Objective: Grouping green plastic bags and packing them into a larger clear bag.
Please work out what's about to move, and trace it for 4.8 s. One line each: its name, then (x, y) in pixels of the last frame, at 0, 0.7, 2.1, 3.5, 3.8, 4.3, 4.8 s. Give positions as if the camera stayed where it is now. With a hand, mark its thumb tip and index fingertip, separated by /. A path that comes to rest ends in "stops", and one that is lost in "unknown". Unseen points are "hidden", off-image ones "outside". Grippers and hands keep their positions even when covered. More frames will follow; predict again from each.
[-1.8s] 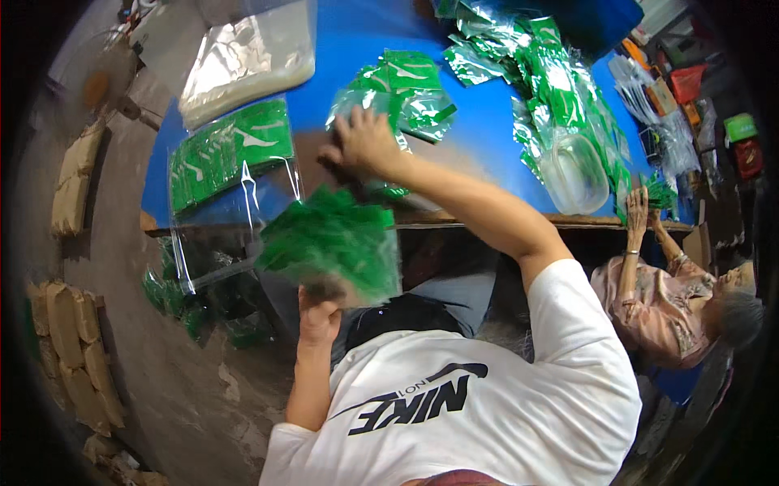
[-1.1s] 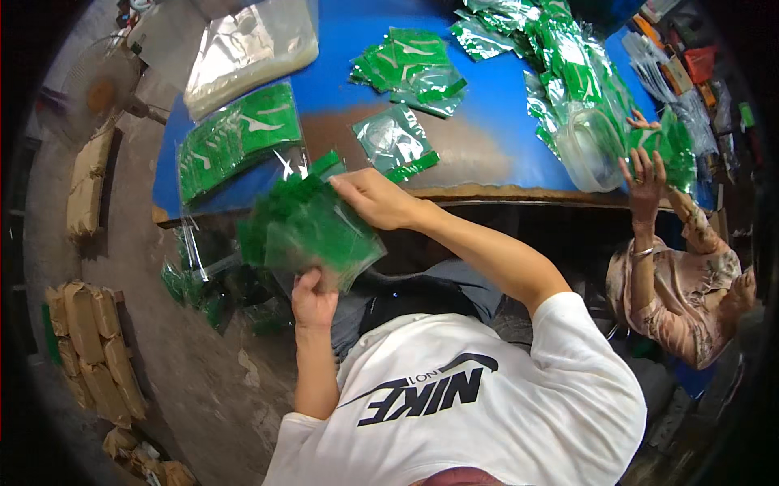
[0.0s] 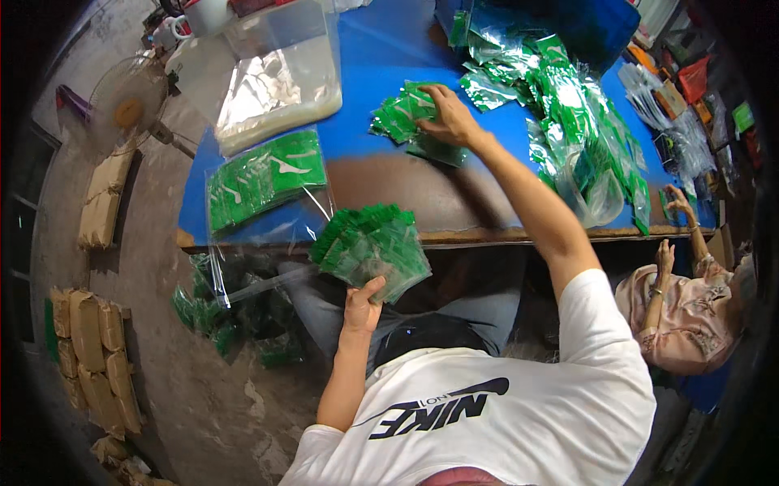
stack of green plastic bags: (371, 249) (380, 253) (366, 221) (387, 176) (388, 182) (407, 228) (419, 245)
left hand: (378, 282)/(370, 259) (368, 293)/(377, 272) (396, 251)/(383, 231) (403, 217)/(378, 159) (408, 231)/(389, 182) (408, 267)/(402, 213) unknown
right hand: (417, 114)/(420, 97) (432, 107)/(438, 109) (411, 230)/(417, 163) (403, 223)/(412, 163) (402, 230)/(415, 176) (458, 206)/(401, 232) (444, 259)/(436, 190)

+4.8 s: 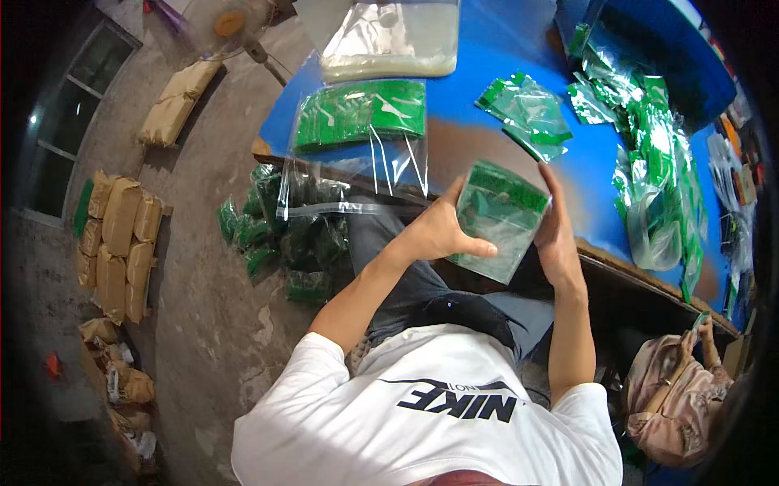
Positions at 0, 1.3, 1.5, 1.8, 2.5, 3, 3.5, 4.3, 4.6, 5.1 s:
stack of green plastic bags: (499, 220) (493, 242) (477, 243) (496, 227) (509, 227) (501, 191) (456, 186) (421, 144) (416, 160) (412, 169)
large clear bag of green bags: (360, 136) (360, 136) (360, 136) (360, 136) (369, 129) (385, 144) (404, 136) (431, 145) (440, 153) (444, 165)
right hand: (522, 239)/(528, 177) (492, 245)/(494, 198) (471, 249)/(480, 203) (523, 206)/(499, 206) (542, 207)/(520, 203) (513, 167)/(502, 166) (443, 159)/(435, 173) (491, 134)/(455, 130) (442, 133)/(424, 138) (431, 155)/(417, 176)

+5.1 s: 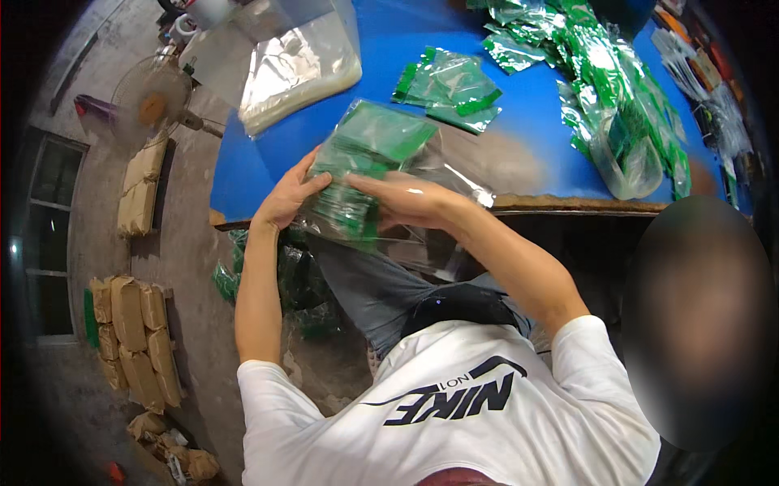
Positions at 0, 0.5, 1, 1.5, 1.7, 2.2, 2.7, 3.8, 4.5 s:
stack of green plastic bags: (346, 194) (353, 187) (359, 181) hidden hidden hidden hidden hidden hidden
large clear bag of green bags: (377, 176) (371, 178) (381, 173) (381, 177) (388, 175) (312, 163) stops
thick stack of green plastic bags: (624, 136) (624, 136) (624, 136) (624, 136) (629, 121) (603, 81) (438, 148) (442, 143) (439, 140)
left hand: (329, 173)/(328, 146) (340, 134)/(348, 119) (339, 156)/(334, 127) (382, 164)/(372, 124) (417, 179)/(419, 142) (386, 147)/(359, 93) (440, 165)/(422, 113) (449, 184)/(439, 141) (388, 178)/(377, 141)
right hand: (357, 176)/(356, 198) (407, 123)/(417, 143) (393, 199)/(404, 219) (558, 169)/(605, 157) (606, 125)/(649, 129) (624, 91)/(618, 89) (443, 175)/(450, 117) (452, 195)/(464, 127) (449, 181)/(505, 108)

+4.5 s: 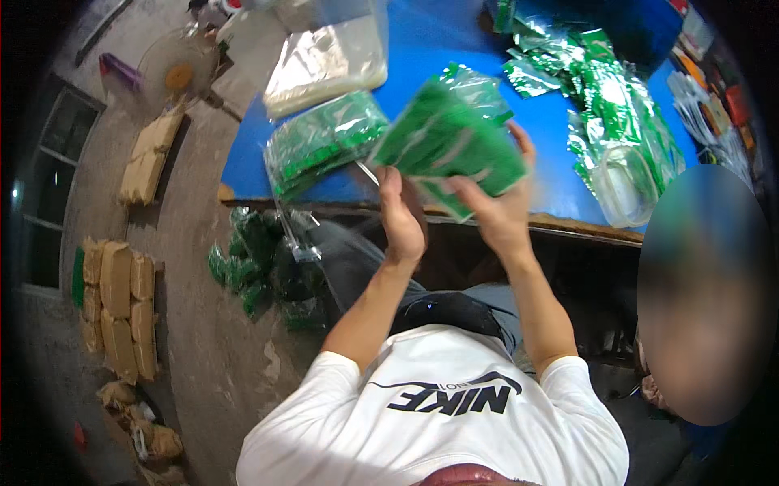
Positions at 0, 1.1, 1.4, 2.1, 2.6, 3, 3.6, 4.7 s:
large clear bag of green bags: (323, 152) (346, 161) (351, 152) (372, 151) (359, 161) (374, 163) (378, 175) (381, 168)
thick stack of green plastic bags: (450, 146) (479, 186) (432, 167) (384, 127) (363, 148) (368, 165) (372, 173) (380, 163)
left hand: (399, 173)/(394, 139) (398, 183)/(397, 179) (390, 156)/(387, 148) (432, 144)/(433, 136) (304, 126)/(326, 123) (307, 127)/(330, 124) (345, 181)/(345, 126) (362, 158)/(362, 107)
right hand: (454, 182)/(513, 125) (476, 198)/(486, 164) (431, 156)/(427, 163) (393, 125)/(379, 130) (374, 132)/(418, 125) (378, 160)/(407, 134) (413, 163)/(415, 157) (414, 190)/(418, 181)

